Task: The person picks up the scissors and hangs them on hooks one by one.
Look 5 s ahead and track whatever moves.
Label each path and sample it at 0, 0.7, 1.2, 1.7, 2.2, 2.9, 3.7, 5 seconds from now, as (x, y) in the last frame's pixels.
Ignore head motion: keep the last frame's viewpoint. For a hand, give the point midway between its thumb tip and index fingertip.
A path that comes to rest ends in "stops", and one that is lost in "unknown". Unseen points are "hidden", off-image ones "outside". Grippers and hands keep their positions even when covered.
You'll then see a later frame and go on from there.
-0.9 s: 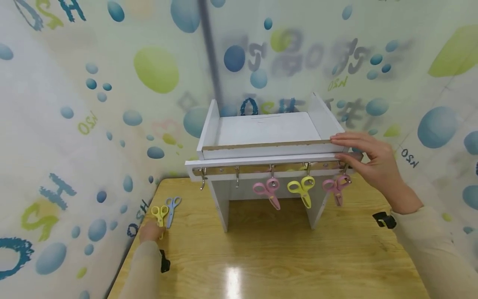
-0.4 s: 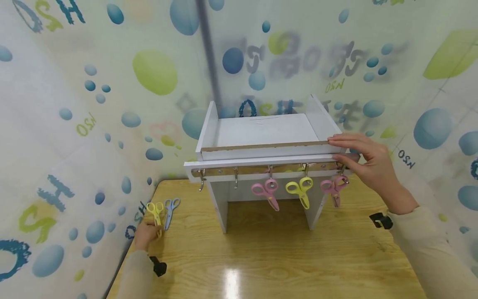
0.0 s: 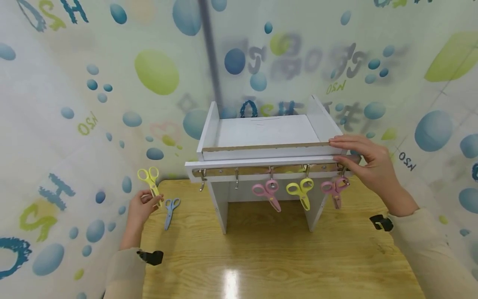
yellow scissors: (152, 183) (160, 172) (215, 203) (226, 204) (228, 199) (233, 196) stops
left hand: (154, 194) (173, 190) (221, 221) (229, 221) (231, 222) (208, 218) (162, 209) (166, 223)

